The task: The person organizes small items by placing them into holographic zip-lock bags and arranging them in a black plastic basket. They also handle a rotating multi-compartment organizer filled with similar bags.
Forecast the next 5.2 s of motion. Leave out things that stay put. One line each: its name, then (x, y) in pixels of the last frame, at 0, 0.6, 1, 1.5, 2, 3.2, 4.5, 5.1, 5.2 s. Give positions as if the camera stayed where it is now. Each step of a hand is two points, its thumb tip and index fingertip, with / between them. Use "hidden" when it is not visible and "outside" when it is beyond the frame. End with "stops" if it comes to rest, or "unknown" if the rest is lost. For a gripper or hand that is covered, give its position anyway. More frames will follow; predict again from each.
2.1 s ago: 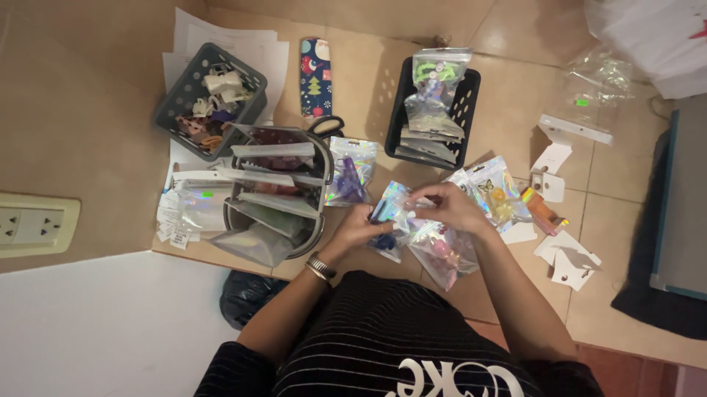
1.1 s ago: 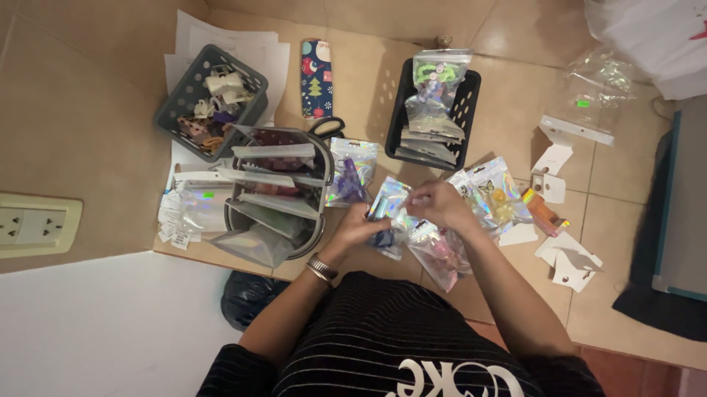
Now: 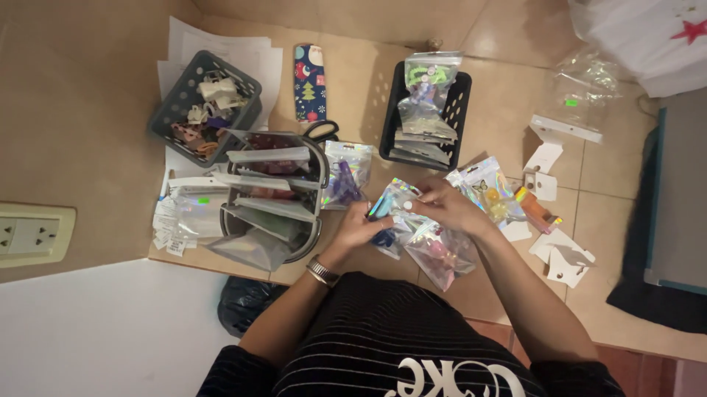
holographic zip bag with blue items: (392, 215) (394, 222) (396, 230) (402, 245) (405, 233) (407, 262) (405, 257) (409, 248) (409, 247)
left hand: (395, 218)/(380, 223) (397, 230)/(378, 225) (400, 239)/(380, 233) (411, 261)/(394, 251) (415, 237)/(399, 233) (409, 273)/(411, 233) (404, 267)/(408, 236) (423, 257)/(423, 222) (426, 255)/(427, 219)
right hand: (404, 206)/(410, 206) (412, 214)/(415, 205) (416, 232)/(408, 224) (470, 258)/(430, 257) (454, 262)/(429, 225) (444, 278)/(391, 260) (418, 265)/(411, 253) (429, 250)/(431, 244) (429, 251)/(432, 246)

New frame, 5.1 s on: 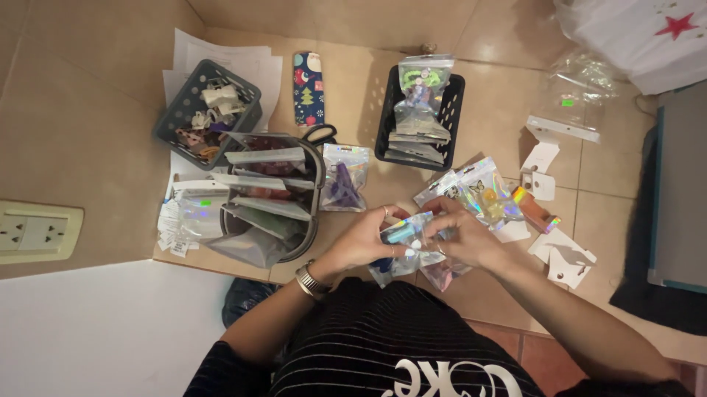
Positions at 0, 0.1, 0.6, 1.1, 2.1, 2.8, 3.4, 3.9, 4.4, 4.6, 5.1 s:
holographic zip bag with blue items: (402, 245) (402, 244) (399, 238) (381, 220) (383, 210) (382, 211) (382, 209) (388, 205) stops
left hand: (414, 252)/(414, 218) (417, 250)/(419, 215) (410, 244)/(414, 207) (385, 223)/(369, 201) (387, 246)/(384, 222) (390, 247)/(389, 239) (388, 247)/(388, 239) (390, 245)/(390, 223) (387, 220)/(389, 197) stops
right hand: (422, 246)/(425, 241) (422, 247)/(425, 242) (427, 240)/(427, 231) (402, 213)/(399, 202) (395, 233)/(387, 221) (399, 234)/(388, 221) (395, 238)/(386, 217) (392, 240)/(386, 218) (396, 242)/(389, 218) (395, 241)/(390, 219) (401, 232)/(395, 200)

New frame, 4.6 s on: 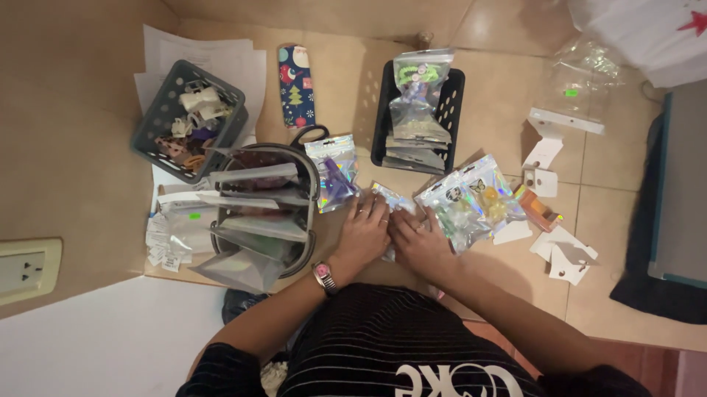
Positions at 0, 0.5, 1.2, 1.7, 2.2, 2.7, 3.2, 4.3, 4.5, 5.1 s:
holographic zip bag with blue items: (391, 212) (391, 215) (395, 215) (398, 215) (396, 218) (396, 222) (395, 220) (455, 225) (472, 160) (405, 153)
left hand: (385, 229)/(388, 203) (386, 231)/(388, 201) (388, 235)/(395, 202) (401, 229)/(402, 206) (402, 226)/(402, 207) (402, 230)/(403, 209) (400, 241)/(400, 205) (410, 131)/(407, 130) (418, 97)/(416, 96) (410, 98)/(415, 99)
right hand: (395, 248)/(389, 226) (401, 241)/(394, 209) (412, 225)/(406, 203) (409, 227)/(408, 204) (407, 234)/(405, 205) (408, 238)/(405, 209) (413, 224)/(407, 205) (493, 217)/(483, 202) (505, 159)/(502, 141) (410, 148)/(402, 142)

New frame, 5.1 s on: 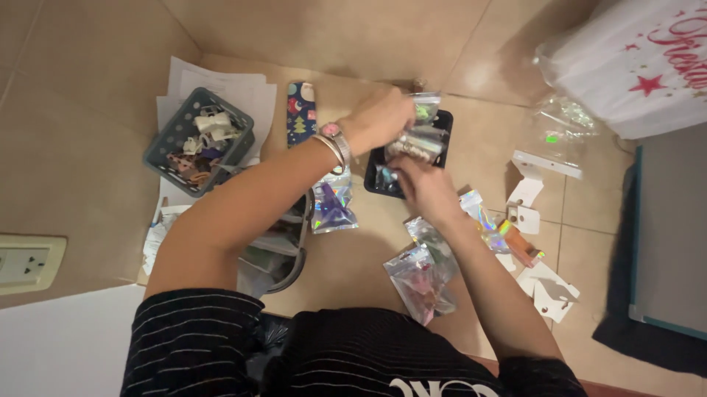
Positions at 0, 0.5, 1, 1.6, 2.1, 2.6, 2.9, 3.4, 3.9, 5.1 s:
holographic zip bag with blue items: (392, 176) (399, 183) (394, 200) stops
holographic zip bag with purple items: (333, 202) (333, 202) (332, 200) (363, 220) (403, 245) (469, 213) (466, 211) (479, 205) (509, 132) (396, 139)
black plastic basket: (409, 153) (409, 153) (409, 153) (409, 153) (409, 153) (409, 153) (403, 154) (399, 164) stops
left hand: (401, 129)/(405, 131) (362, 152)/(358, 146) (348, 149)/(347, 154) (376, 208)/(375, 226) (384, 257)/(392, 240) (356, 180)/(347, 160) (366, 184)/(361, 159) (361, 158)/(358, 120) (399, 145)/(403, 137) (384, 184)/(390, 176)
right hand: (397, 173)/(390, 167) (401, 192)/(406, 169) (425, 205)/(426, 190) (371, 250)/(383, 211) (389, 254)/(386, 240) (458, 228)/(465, 215) (458, 228)/(463, 217) (467, 217)/(474, 204) (496, 146)/(518, 128) (416, 140)/(412, 136)

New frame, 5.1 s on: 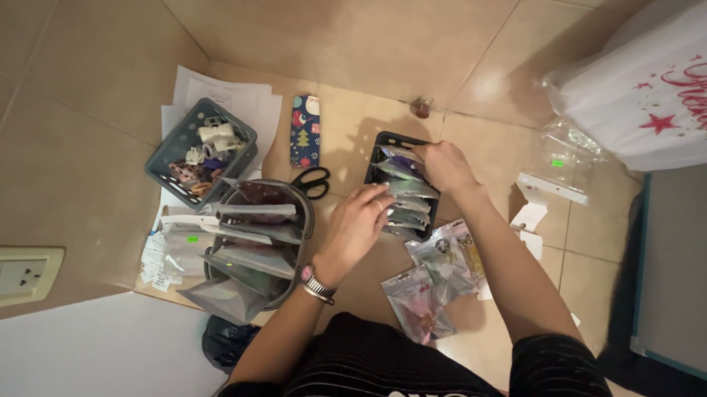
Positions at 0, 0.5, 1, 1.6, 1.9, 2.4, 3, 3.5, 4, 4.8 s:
holographic zip bag with pink items: (419, 305) (419, 305) (419, 305) (419, 305) (419, 305) (408, 303) (408, 303) (407, 307) (518, 209) (424, 140)
left hand: (387, 211)/(394, 203) (386, 198)/(394, 196) (387, 185)/(388, 189) (376, 202)/(383, 190) (368, 234)/(379, 229) (385, 248)/(385, 243) (387, 249)/(382, 245) (387, 240)/(388, 231) (384, 221)/(387, 215) (396, 232)/(392, 223)
right hand: (422, 164)/(418, 159) (396, 163)/(390, 149) (410, 169)/(405, 165) (417, 179)/(411, 150) (438, 249)/(444, 236) (400, 316)/(421, 274) (403, 313)/(428, 272) (408, 316)/(417, 285) (529, 203)/(542, 200) (431, 144)/(432, 133)

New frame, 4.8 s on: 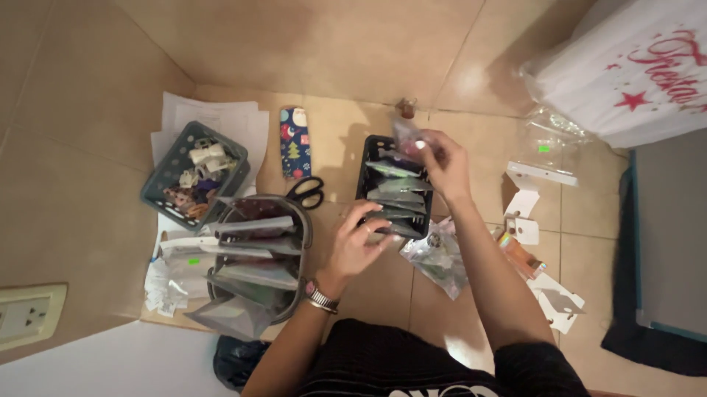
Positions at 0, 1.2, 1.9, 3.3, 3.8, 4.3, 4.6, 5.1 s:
holographic zip bag with pink items: (411, 140) (402, 151) stops
holographic zip bag with pale green items: (437, 258) (437, 258) (437, 258) (437, 258) (437, 258) (437, 258) (429, 269) (483, 267)
left hand: (394, 233)/(389, 225) (387, 174)/(389, 141) (366, 203)/(360, 174) (382, 237)/(389, 210) (380, 246)/(390, 213) (376, 242)/(385, 216) (383, 239)/(389, 213) (391, 238)/(394, 213)
right hand: (418, 143)/(418, 133) (404, 152)/(402, 146) (452, 222)/(456, 197) unknown

